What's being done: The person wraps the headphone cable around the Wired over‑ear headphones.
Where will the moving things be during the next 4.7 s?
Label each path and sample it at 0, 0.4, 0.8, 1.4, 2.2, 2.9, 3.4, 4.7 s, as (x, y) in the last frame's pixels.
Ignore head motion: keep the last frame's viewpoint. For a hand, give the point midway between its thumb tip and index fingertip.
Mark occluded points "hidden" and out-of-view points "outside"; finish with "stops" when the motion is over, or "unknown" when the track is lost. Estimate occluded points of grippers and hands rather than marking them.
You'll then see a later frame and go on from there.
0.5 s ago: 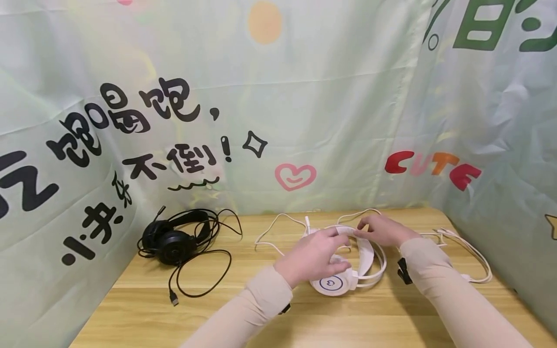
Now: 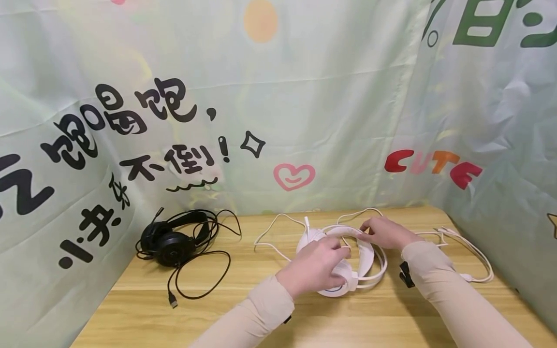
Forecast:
white wired over-ear headphones: (346, 261) (345, 261) (344, 261) (340, 263) (328, 267) (319, 270) (312, 272) (307, 273)
left hand: (351, 271) (347, 273) (341, 272) (328, 272) (305, 268) (293, 269) (287, 266) (293, 286)
right hand: (364, 238) (365, 240) (369, 244) (368, 252) (369, 270) (362, 284) (354, 296) (332, 252)

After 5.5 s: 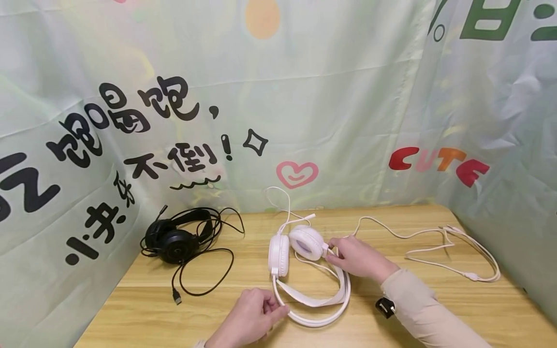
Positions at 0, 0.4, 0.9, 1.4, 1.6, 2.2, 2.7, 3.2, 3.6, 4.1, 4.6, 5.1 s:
left hand: (290, 317) (293, 318) (287, 315) (284, 312) (283, 309) (278, 289) (277, 279) (278, 275) (280, 269) (283, 262) (281, 254) (280, 251)
right hand: (331, 257) (333, 260) (335, 267) (335, 274) (336, 276) (333, 285) (331, 295) (332, 300) (331, 305) (330, 304) (332, 302) (328, 294)

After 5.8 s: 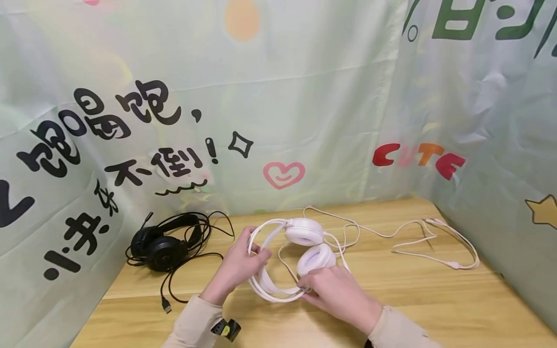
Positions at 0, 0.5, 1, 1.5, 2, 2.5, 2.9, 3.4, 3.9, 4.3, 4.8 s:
white wired over-ear headphones: (296, 257) (293, 257) (288, 258) (286, 260) (284, 261) (283, 263) (281, 264) (279, 265) (276, 264) (270, 265) (263, 270)
left hand: (272, 243) (269, 237) (266, 236) (263, 238) (263, 235) (260, 238) (258, 240) (255, 239) (250, 239) (244, 239) (238, 241)
right hand: (303, 297) (296, 300) (289, 304) (284, 307) (284, 304) (325, 287) (349, 263) (344, 272) (341, 291) (344, 295) (348, 293)

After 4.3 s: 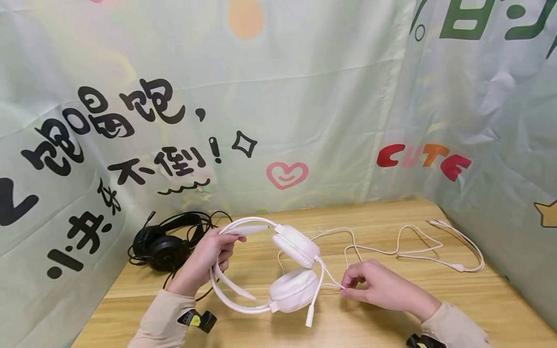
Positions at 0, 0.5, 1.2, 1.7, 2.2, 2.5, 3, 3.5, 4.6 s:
white wired over-ear headphones: (273, 266) (266, 271) (260, 286) (261, 294) (270, 298) (277, 296) (284, 293) (287, 291) (275, 256)
left hand: (247, 240) (241, 242) (235, 250) (238, 258) (248, 260) (256, 258) (261, 256) (266, 255) (247, 228)
right hand: (347, 297) (352, 295) (364, 298) (362, 288) (357, 264) (343, 251) (314, 239) (294, 225) (269, 225)

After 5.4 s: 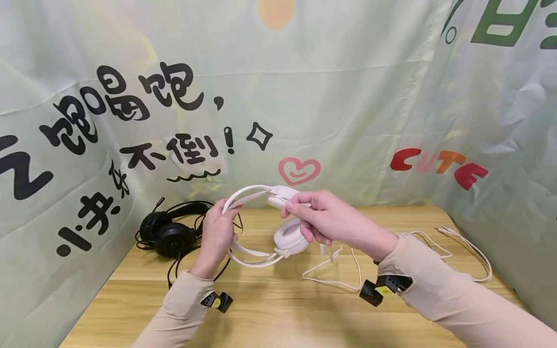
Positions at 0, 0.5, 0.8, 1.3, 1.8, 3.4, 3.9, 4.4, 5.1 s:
white wired over-ear headphones: (273, 226) (280, 211) (280, 209) (283, 203) (284, 201) (302, 268) (304, 282) (301, 288) (298, 293)
left hand: (244, 207) (247, 203) (245, 201) (243, 197) (244, 196) (265, 225) (270, 234) (272, 242) (272, 251)
right hand: (289, 216) (255, 236) (250, 252) (252, 269) (273, 285) unknown

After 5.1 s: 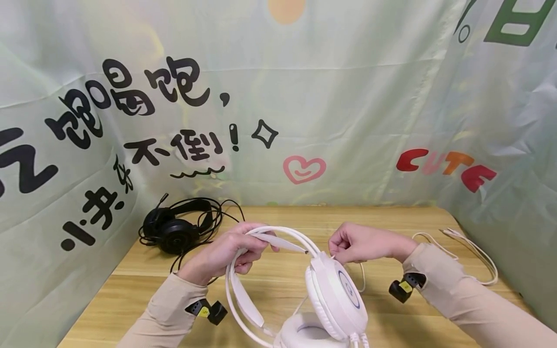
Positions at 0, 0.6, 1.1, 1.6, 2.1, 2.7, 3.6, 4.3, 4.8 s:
white wired over-ear headphones: (303, 293) (291, 295) (286, 288) (284, 278) (287, 254) (280, 221) (291, 184) (299, 173) (300, 176)
left hand: (277, 250) (273, 251) (272, 246) (271, 236) (271, 218) (257, 198) (254, 175) (260, 171) (261, 174)
right hand: (345, 264) (351, 245) (353, 234) (360, 215) (358, 211) (358, 213) (340, 249) (332, 261) (334, 263)

